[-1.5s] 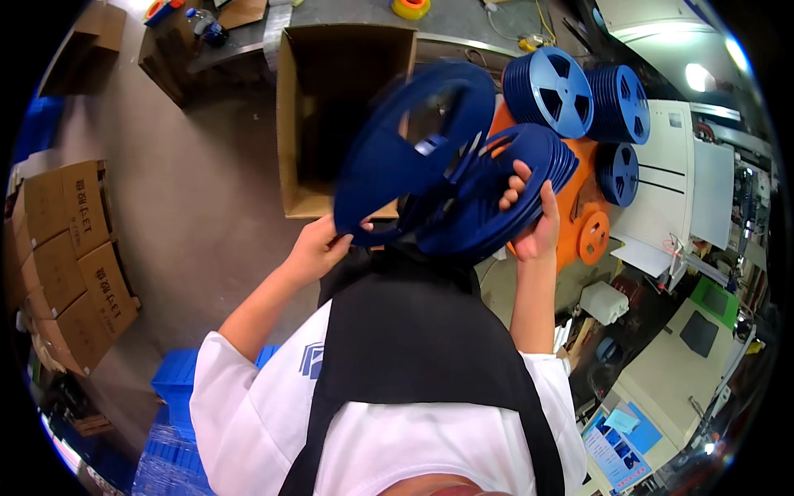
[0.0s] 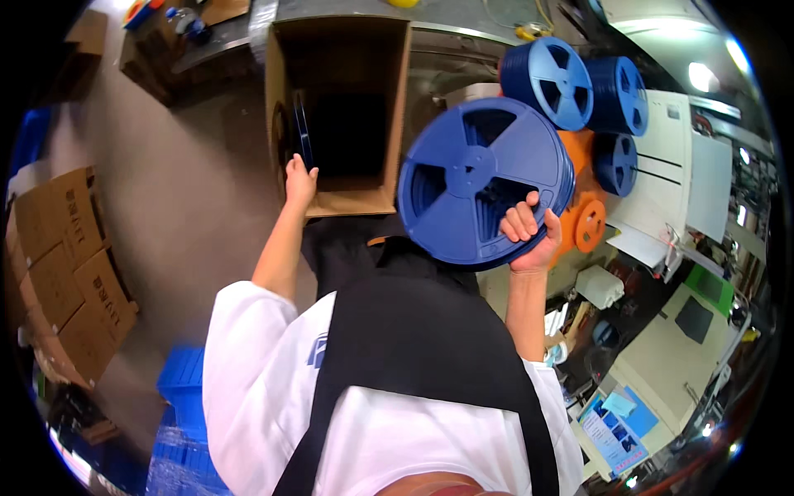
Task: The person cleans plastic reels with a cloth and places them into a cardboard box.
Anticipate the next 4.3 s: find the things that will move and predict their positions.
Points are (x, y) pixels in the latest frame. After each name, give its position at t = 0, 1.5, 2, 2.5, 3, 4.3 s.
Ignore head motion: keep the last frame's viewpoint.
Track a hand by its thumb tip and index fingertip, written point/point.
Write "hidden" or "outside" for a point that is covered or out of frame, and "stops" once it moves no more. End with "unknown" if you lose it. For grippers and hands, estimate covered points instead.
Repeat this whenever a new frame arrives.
blue plastic reel: (476, 174) (473, 168) (415, 137) (423, 140) (444, 171) (521, 284)
stack of blue plastic reels: (488, 185) (482, 184) (506, 199) (499, 197) (482, 204) (521, 288)
brown cloth: (592, 187) (592, 187) (592, 187) (592, 187) (592, 187) (603, 208)
left hand: (315, 169)/(295, 153) (378, 215)/(402, 198) (338, 196)/(352, 183) (341, 198)/(355, 186) (350, 193)/(366, 189) (545, 171)/(545, 170)
right hand: (551, 212)/(535, 201) (583, 198)/(547, 172) (544, 201)/(533, 194) (544, 200)/(526, 197) (520, 241)/(512, 216) (533, 341)/(528, 333)

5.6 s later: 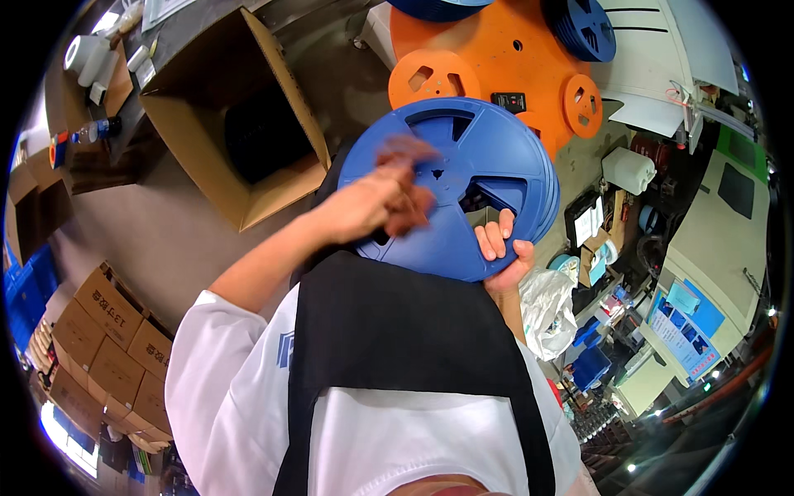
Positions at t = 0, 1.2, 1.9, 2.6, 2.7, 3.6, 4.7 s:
blue plastic reel: (440, 180) (425, 176) (424, 177) (422, 182) (423, 183) (432, 174) (445, 174)
stack of blue plastic reels: (457, 190) (435, 187) (434, 189) (432, 194) (433, 195) (443, 184) (470, 186)
brown cloth: (407, 184) (405, 254) (378, 233) (377, 219) (368, 248) (301, 171) (335, 148)
left hand: (390, 210)/(419, 181) (401, 301)/(401, 299) (381, 272)/(405, 272) (377, 224)/(403, 226) (378, 267)/(397, 272) (351, 168)/(363, 156) (370, 151)/(374, 131)
right hand: (521, 243)/(509, 238) (513, 241)/(504, 237) (513, 229)/(502, 229) (509, 230)/(498, 230) (509, 232)/(499, 232) (516, 257)/(507, 247) (518, 227)/(516, 200)

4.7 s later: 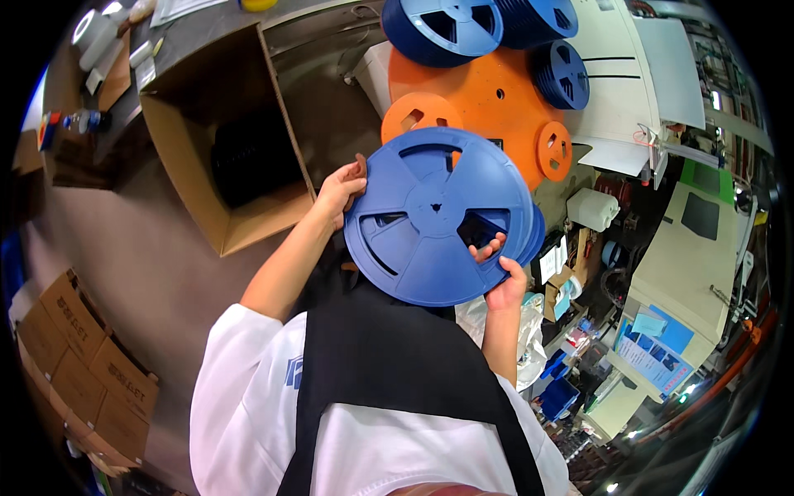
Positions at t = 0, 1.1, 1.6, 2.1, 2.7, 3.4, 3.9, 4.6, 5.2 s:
blue plastic reel: (437, 211) (400, 192) (387, 178) (393, 177) (392, 176) (390, 179) (396, 173) stops
stack of blue plastic reels: (459, 223) (399, 214) (386, 196) (396, 198) (393, 196) (397, 200) (406, 192) (402, 188) (409, 190)
brown cloth: (357, 174) (362, 132) (368, 129) (393, 131) (381, 124) (336, 117) (381, 127) (379, 115) (425, 170)
left hand: (366, 184)/(370, 165) (362, 146)/(365, 131) (388, 163)/(394, 145) (404, 166)/(411, 149) (398, 148)/(403, 127) (341, 116)/(342, 108) (385, 151)/(393, 133) (389, 130)/(395, 114) (428, 193)/(443, 183)
right hand: (503, 261)/(501, 237) (422, 244)/(416, 241) (399, 229)/(397, 226) (405, 233)/(409, 230) (405, 228)/(407, 227) (406, 231)/(409, 229) (414, 224)/(411, 218) (404, 222)/(408, 226) (404, 222)/(407, 226)

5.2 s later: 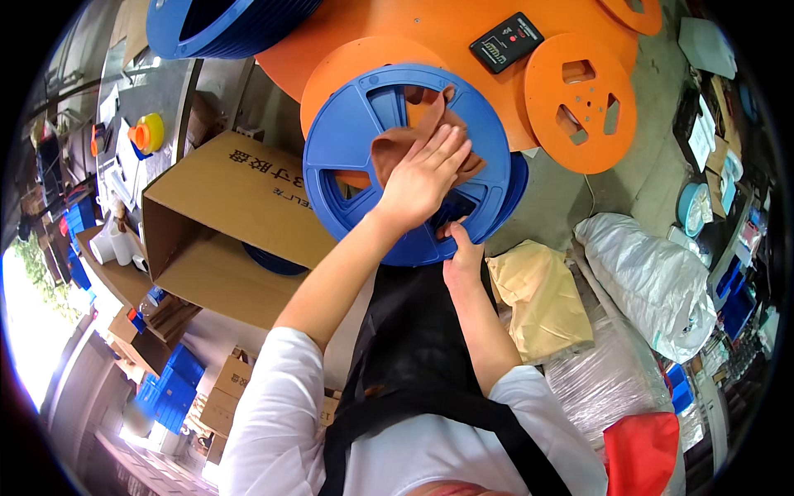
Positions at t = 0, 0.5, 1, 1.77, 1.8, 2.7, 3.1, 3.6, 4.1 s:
blue plastic reel: (404, 167) (386, 169) (387, 169) (402, 159) (409, 158) (413, 156) (407, 155) (395, 161) (493, 240)
stack of blue plastic reels: (437, 174) (432, 176) (433, 175) (421, 177) (425, 178) (433, 176) (434, 174) (428, 171) (527, 238)
brown cloth: (424, 146) (423, 112) (423, 123) (381, 186) (368, 182) (373, 139) (484, 142) (438, 119) (366, 6)
left hand: (452, 176)/(466, 145) (457, 127)/(462, 100) (448, 155)/(451, 124) (381, 198)/(382, 165) (365, 191)/(361, 159) (402, 174)/(404, 141) (499, 182)/(516, 159) (444, 153)/(463, 130) outside
right hand: (451, 225)/(459, 226) (438, 222)/(444, 225) (439, 222)/(445, 226) (453, 224)/(457, 227) (455, 223)/(460, 229) (449, 225)/(457, 226) (450, 221)/(453, 208) (448, 220)/(454, 223) (551, 302)/(560, 293)

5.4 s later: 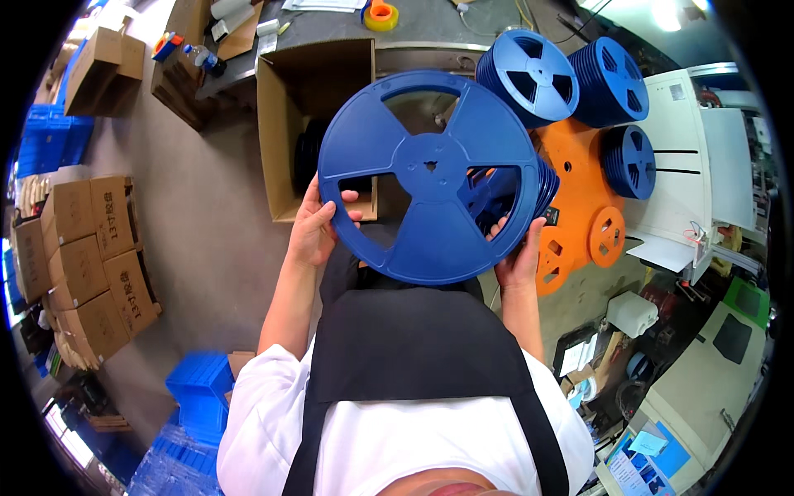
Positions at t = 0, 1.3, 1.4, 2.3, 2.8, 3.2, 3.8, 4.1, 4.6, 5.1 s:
blue plastic reel: (429, 170) (365, 157) (373, 158) (416, 169) (404, 180) (409, 186) (403, 189) (405, 182) (342, 176) (295, 165)
blue plastic reel: (486, 205) (493, 223) (496, 222) hidden hidden hidden hidden hidden (420, 178) (435, 194)
stack of blue plastic reels: (490, 202) (498, 224) (500, 224) (475, 192) (452, 174) (453, 178) (451, 192) (442, 197) (429, 179) (442, 197)
left hand: (333, 203)/(326, 169) (374, 240)/(402, 229) (373, 244)/(401, 238) (364, 262)/(395, 268) (360, 170)/(353, 135) (375, 166)/(362, 147) (358, 167)/(355, 151) (337, 249)/(342, 207) (309, 232)/(317, 214) (248, 215)/(259, 201)
right hand: (541, 216)/(512, 215) (548, 240)/(531, 244) (548, 240)/(531, 244) (515, 209)/(513, 195) (504, 230)/(503, 203) (502, 231)/(501, 206) (496, 223)/(493, 202) (489, 201)/(485, 187) (473, 161)/(458, 158) (500, 189)/(477, 188)

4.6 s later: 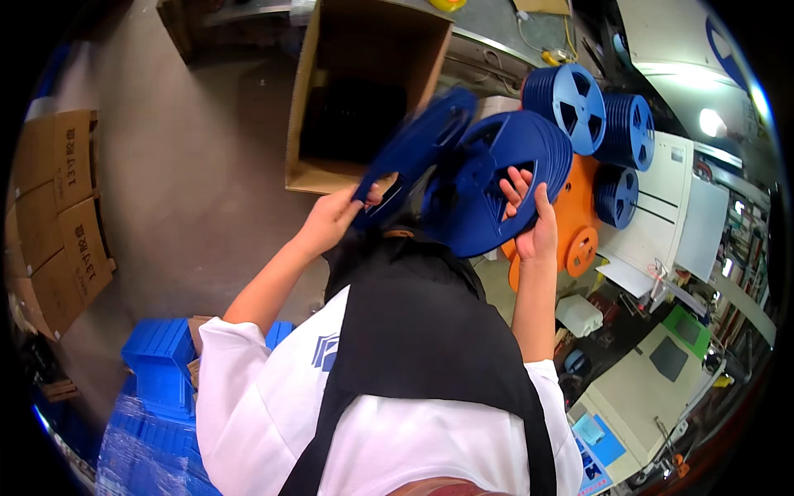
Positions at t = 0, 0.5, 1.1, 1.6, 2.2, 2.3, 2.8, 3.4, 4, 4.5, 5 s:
blue plastic reel: (413, 155) (347, 124) (307, 91) hidden hidden hidden hidden hidden hidden hidden hidden
blue plastic reel: (488, 180) (488, 194) (493, 193) (498, 172) (481, 167) (482, 165) (481, 177) (438, 136) (439, 146) (425, 132) (315, 83)
stack of blue plastic reels: (496, 184) (494, 199) (501, 200) (502, 178) (489, 173) (488, 171) (484, 189) (513, 207) (510, 219) (505, 221) (502, 216)
left hand: (362, 205)/(374, 187) (280, 169)/(292, 154) (301, 131)/(300, 123) (351, 136)/(342, 107) (450, 149)/(449, 101) (489, 187)/(493, 131) (382, 145)/(382, 116) (369, 204)/(378, 186) (355, 198)/(367, 180) (348, 184)/(359, 167) (318, 137)/(311, 118)
right hand: (544, 184)/(525, 174) (547, 209)/(528, 202) (548, 220)/(530, 212) (579, 250)/(559, 232) (583, 235)/(557, 223) (583, 229)/(553, 220) (579, 237)/(553, 227) (573, 218)/(543, 203) (568, 239)/(541, 222) (564, 240)/(539, 224) (560, 234)/(534, 219)

